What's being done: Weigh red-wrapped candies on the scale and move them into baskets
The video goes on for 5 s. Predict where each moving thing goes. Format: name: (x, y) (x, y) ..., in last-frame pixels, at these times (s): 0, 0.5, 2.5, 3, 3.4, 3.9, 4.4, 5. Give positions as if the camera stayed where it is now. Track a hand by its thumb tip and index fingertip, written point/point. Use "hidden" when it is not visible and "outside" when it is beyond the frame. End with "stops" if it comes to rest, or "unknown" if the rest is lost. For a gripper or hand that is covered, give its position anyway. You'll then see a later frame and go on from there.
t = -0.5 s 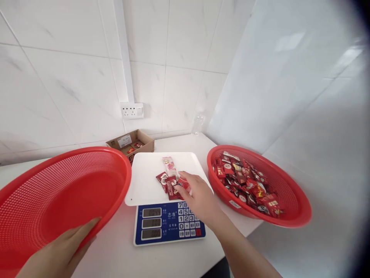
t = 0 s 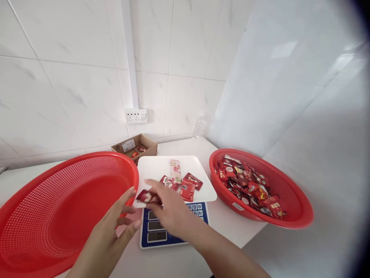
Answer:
pink and white candy packet: (176, 171) (176, 171) (112, 180) (86, 194) stops
dark red candy packet: (168, 184) (168, 184) (102, 197) hidden hidden hidden (54, 215) (54, 215)
dark red candy packet: (149, 198) (114, 201) stops
red candy packet: (187, 191) (188, 189) (104, 195) stops
dark red candy with white label: hidden hidden hidden hidden hidden (239, 169) (157, 192) (159, 193)
red candy with yellow lettering: hidden hidden hidden hidden hidden (239, 148) (175, 158) (184, 180)
right hand: (152, 202)/(144, 181) (185, 191)/(184, 176) (124, 183)/(128, 158) (223, 181)/(218, 166) unknown

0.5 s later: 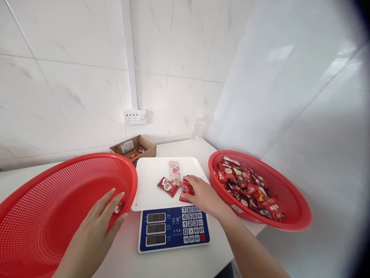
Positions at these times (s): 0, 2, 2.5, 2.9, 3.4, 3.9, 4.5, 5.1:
pink and white candy packet: (175, 172) (109, 182) (83, 196) stops
dark red candy packet: (168, 186) (99, 200) hidden hidden hidden (48, 219) stops
red candy packet: (187, 191) (102, 197) stops
dark red candy with white label: hidden hidden hidden hidden (238, 171) (156, 194) (157, 196) (161, 193)
red candy with yellow lettering: hidden hidden hidden hidden (238, 149) (174, 160) (183, 182) (190, 188)
right hand: (184, 193)/(183, 177) (122, 185)/(126, 160) (222, 182)/(216, 167) unknown

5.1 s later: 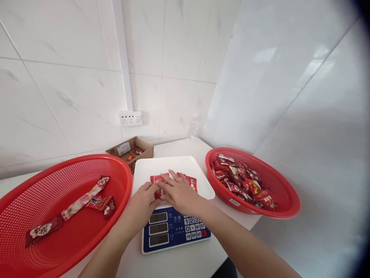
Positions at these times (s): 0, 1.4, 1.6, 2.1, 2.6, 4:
red and white candy packet: hidden (225, 168) (192, 178) (172, 189) (172, 189) (171, 185)
left hand: (158, 197)/(160, 197) (151, 185)/(151, 182) stops
right hand: (162, 195)/(156, 184) (219, 173)/(221, 168) (189, 182)/(189, 170) (184, 192)/(178, 188) (204, 194)/(205, 202) (172, 199)/(168, 189)

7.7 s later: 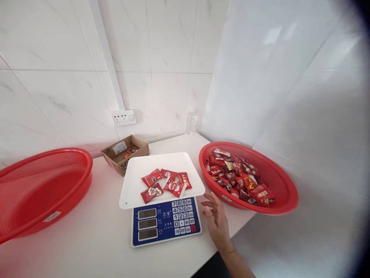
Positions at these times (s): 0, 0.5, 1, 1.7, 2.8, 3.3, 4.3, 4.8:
dark red candy with white label: (152, 193) (152, 193) (152, 193) (152, 193) hidden (121, 180) hidden hidden
flat red candy packet: (152, 178) (152, 178) (152, 178) (121, 172) (88, 189) stops
small red candy with round logo: (166, 175) (166, 175) (166, 175) (166, 175) (166, 175) (167, 174) (108, 169) hidden
red candy with yellow lettering: (184, 180) (184, 180) (184, 180) (184, 180) (184, 180) (180, 177) (109, 168) hidden
red and white candy packet: (176, 185) (176, 185) (176, 185) (176, 185) (178, 189) (124, 176) (59, 219) (59, 219)
right hand: (208, 206)/(210, 192) (206, 207)/(209, 193) (205, 206)/(210, 192) (207, 206)/(210, 193) (204, 204)/(204, 193) (184, 182)/(175, 174) (98, 170)/(99, 166) (131, 179)/(135, 156)

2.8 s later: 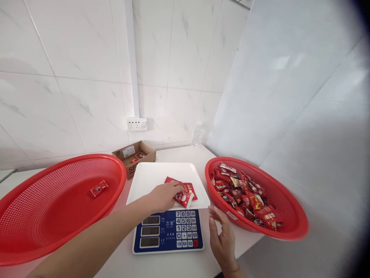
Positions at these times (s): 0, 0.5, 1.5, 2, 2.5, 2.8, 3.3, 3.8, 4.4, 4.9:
small red candy with round logo: (171, 181) (173, 182) (119, 169) hidden hidden hidden hidden hidden hidden hidden
red candy with yellow lettering: (190, 191) (185, 187) (122, 169) hidden hidden hidden hidden hidden hidden hidden
red and white candy packet: (184, 198) (134, 178) (68, 212) stops
small red candy with white label: hidden hidden hidden hidden hidden hidden (228, 180) (138, 199) (129, 197) (129, 197)
red candy with gold characters: hidden hidden hidden hidden hidden hidden hidden (166, 187) (172, 188) (171, 194)
large red candy packet: hidden hidden hidden hidden hidden hidden hidden (163, 174) (167, 181) (169, 181)
left hand: (173, 200)/(185, 193) (128, 187)/(132, 181) (116, 216)/(119, 204) unknown
right hand: (209, 216)/(209, 206) (190, 191)/(181, 183) (113, 169)/(113, 166) (144, 181)/(148, 160) (244, 212)/(247, 187) (249, 197)/(245, 187) (228, 169)/(227, 161) (163, 173)/(164, 169) (175, 169)/(171, 170) (184, 167)/(183, 168)

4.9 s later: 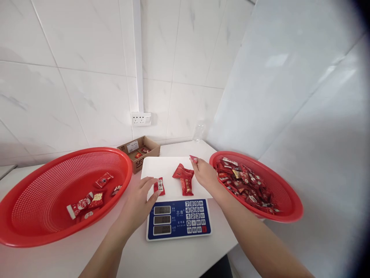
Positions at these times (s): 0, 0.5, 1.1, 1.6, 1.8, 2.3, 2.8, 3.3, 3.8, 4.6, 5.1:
small red candy with white label: (160, 186) (160, 186) (160, 186) (160, 186) (160, 186) (160, 186) (160, 186) (160, 186) (160, 186) (170, 181) (172, 182)
red candy with gold characters: (187, 186) (187, 186) (174, 184) (140, 186) (140, 186) (156, 200) (162, 212) (166, 216) (138, 196) (143, 198) (180, 193)
large red candy packet: (183, 173) (183, 173) (183, 173) (183, 173) (182, 172) (176, 187) (176, 190) (180, 190) (181, 175) stops
left hand: (157, 190)/(158, 181) (167, 194)/(174, 187) (159, 183)/(159, 185) (137, 174)/(136, 182) (136, 174)/(135, 182) (159, 187)/(161, 185) (170, 192)/(165, 193) (170, 193)/(164, 200) (143, 178)/(138, 179) (147, 179)/(144, 180) (163, 187)/(162, 185)
right hand: (192, 161)/(190, 162) (169, 188)/(166, 187) (173, 192)/(173, 182) (187, 173)/(190, 165) (184, 173)/(187, 164) (190, 192)/(178, 192) (191, 196)/(182, 193) (191, 185)/(194, 190) (191, 170)/(191, 168) (173, 195)/(169, 191) (184, 194)/(183, 197)

